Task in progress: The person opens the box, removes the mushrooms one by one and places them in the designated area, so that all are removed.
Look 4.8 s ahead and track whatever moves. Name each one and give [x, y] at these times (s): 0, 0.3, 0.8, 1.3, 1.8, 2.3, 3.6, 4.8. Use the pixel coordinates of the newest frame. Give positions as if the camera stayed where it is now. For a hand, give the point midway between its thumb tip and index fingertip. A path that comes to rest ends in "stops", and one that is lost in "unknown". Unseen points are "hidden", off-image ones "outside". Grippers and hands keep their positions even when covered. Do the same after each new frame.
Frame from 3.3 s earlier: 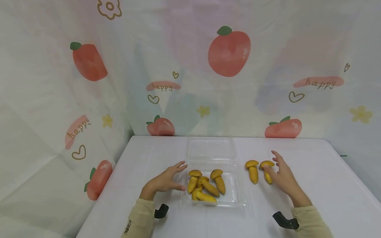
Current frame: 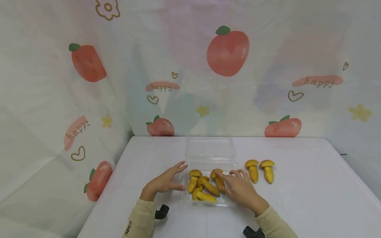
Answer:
yellow-brown mushroom: [218, 180] [218, 181] [218, 181] [221, 183] [222, 181] [228, 169] [254, 161] [267, 160]
right hand: [225, 180] [226, 180] [226, 181] [226, 184] [227, 180] [232, 168] [258, 158] [271, 159]

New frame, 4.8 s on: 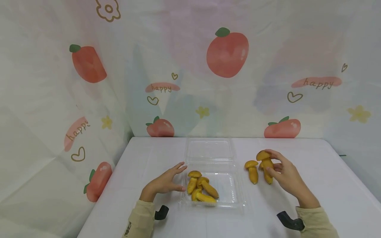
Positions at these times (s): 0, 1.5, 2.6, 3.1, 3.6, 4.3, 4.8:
yellow-brown mushroom: [266, 161] [286, 170] stops
right hand: [270, 160] [292, 165] [291, 165] [295, 162] [288, 159] [263, 161] [247, 165]

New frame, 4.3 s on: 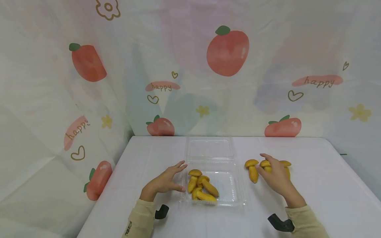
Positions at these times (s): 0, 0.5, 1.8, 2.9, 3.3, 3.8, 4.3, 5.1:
yellow-brown mushroom: [207, 186] [207, 186] [207, 186] [208, 181] [216, 172] [224, 169] [231, 169] [249, 167]
right hand: [264, 160] [248, 164] [219, 178] [214, 178] [220, 169] [228, 167] [235, 167] [254, 163]

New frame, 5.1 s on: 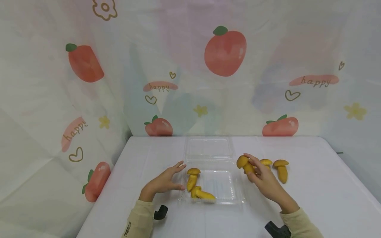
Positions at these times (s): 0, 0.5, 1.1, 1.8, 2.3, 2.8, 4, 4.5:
yellow-brown mushroom: [247, 167] [258, 164] [276, 162] [298, 163] [302, 170] [299, 171] stops
right hand: [252, 163] [264, 160] [283, 157] [305, 159] [311, 166] [309, 167] [313, 160] [297, 155]

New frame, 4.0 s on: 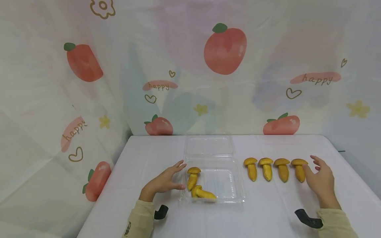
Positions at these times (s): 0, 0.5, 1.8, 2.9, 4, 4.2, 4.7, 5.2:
bright yellow mushroom: [203, 193] [203, 193] [203, 193] [203, 193] [200, 192] [200, 192] [205, 185] [215, 175]
right hand: [315, 159] [298, 154] [235, 171] [209, 178] [205, 187] [205, 187] [210, 181] [219, 170]

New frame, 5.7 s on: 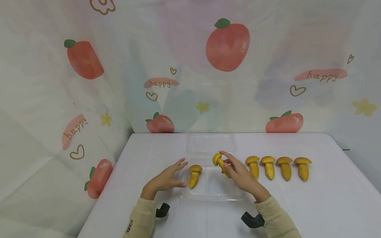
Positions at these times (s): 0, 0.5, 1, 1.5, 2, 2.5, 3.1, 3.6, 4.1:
bright yellow mushroom: [221, 164] [228, 159] [231, 156] [234, 153] [243, 150] [253, 152] [276, 152] [291, 155] [307, 155]
right hand: [227, 158] [233, 153] [237, 151] [242, 149] [248, 148] [258, 149] [283, 150] [306, 148] [319, 149]

